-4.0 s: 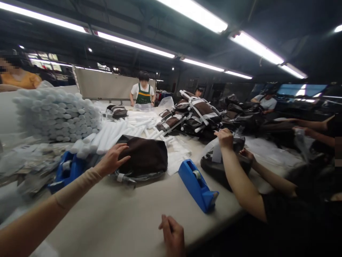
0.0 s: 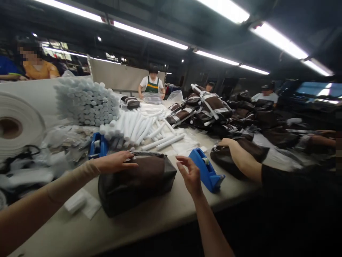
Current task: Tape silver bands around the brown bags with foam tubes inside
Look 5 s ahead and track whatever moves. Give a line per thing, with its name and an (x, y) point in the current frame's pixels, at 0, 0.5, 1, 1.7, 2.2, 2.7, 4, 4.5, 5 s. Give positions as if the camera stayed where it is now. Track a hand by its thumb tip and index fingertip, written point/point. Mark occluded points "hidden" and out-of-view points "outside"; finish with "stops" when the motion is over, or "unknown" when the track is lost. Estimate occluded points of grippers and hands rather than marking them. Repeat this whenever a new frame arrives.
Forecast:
dark brown leather bag: (137, 181) (137, 180) (142, 175) (137, 180) (137, 179) (139, 180) (131, 186) (139, 174) (134, 182)
left hand: (135, 162)/(132, 156) (134, 165)/(134, 164) (130, 192)/(139, 166) (121, 196)/(135, 167) (119, 194)/(134, 180) (122, 204)/(135, 188) (151, 189)/(151, 170) (150, 195)/(151, 168) (133, 188)/(130, 169)
right hand: (177, 163)/(176, 159) (143, 167)/(146, 160) (154, 197)/(148, 160) (156, 188)/(145, 168) (160, 186)/(146, 178) (163, 189)/(147, 182) unknown

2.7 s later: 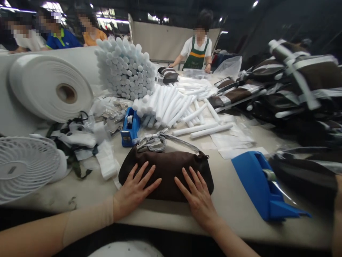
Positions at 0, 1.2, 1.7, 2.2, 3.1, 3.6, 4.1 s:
dark brown leather bag: (166, 171) (158, 175) (167, 163) (161, 174) (166, 173) (168, 170) (174, 173)
left hand: (146, 189)/(162, 181) (179, 188)/(183, 165) (178, 198)/(183, 163) (159, 182)/(158, 158) (175, 168)/(174, 149) (176, 185)/(176, 159) (176, 176)/(177, 158)

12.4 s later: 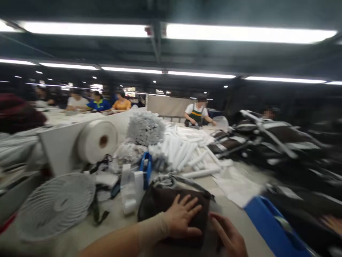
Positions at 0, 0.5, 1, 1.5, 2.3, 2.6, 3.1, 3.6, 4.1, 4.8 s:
dark brown leather bag: (175, 211) (174, 210) (172, 210) (171, 211) (174, 213) (175, 214) (179, 218) (178, 218) (177, 221) (178, 215)
short silvery translucent band: (214, 223) (216, 232) (216, 232) (216, 232) (217, 243) (203, 231) (205, 230) (205, 229) (207, 235) (212, 233)
right hand: (213, 223)/(212, 212) (207, 176)/(210, 181) (195, 170)/(198, 173) (215, 185)/(218, 189) (214, 224)/(223, 227) (196, 204)/(201, 204) (198, 202)/(203, 205) (199, 203)/(203, 205) (200, 207)/(203, 209) (206, 218)/(209, 218)

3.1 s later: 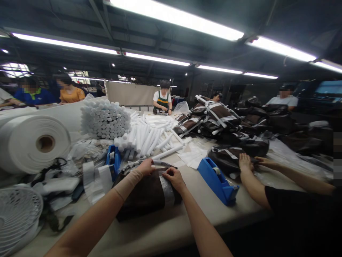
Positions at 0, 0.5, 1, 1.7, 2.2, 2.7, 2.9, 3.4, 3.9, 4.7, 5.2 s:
short silvery translucent band: (167, 191) (168, 190) (169, 194) (172, 190) (169, 186) (168, 185) (168, 184) (169, 186) (172, 184) (168, 188) (168, 188)
left hand: (156, 168)/(155, 165) (161, 160)/(160, 162) (163, 156)/(163, 157) (172, 180)/(172, 185) (174, 203)/(173, 192) (172, 201)/(172, 191) (173, 201)/(172, 190) (164, 209)/(173, 200) (171, 211)/(175, 195) (171, 207)/(168, 194) (168, 208)/(173, 193)
right hand: (162, 173)/(166, 174) (163, 174)/(166, 174) (164, 176)/(166, 177) (168, 182)/(171, 182) (174, 176)/(168, 171) (172, 177)/(173, 172) (171, 183)/(175, 179) (171, 184)/(174, 182) (175, 178)/(177, 176) (170, 188)/(174, 185) (170, 189)/(174, 186)

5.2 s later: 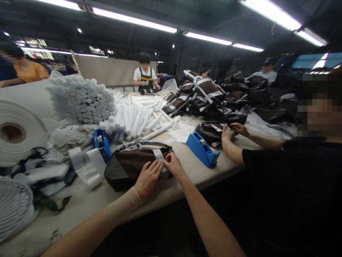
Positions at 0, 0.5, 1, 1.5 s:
left hand: (162, 177)/(166, 164) (159, 177)/(164, 169) (155, 178)/(164, 171) (157, 178)/(163, 168)

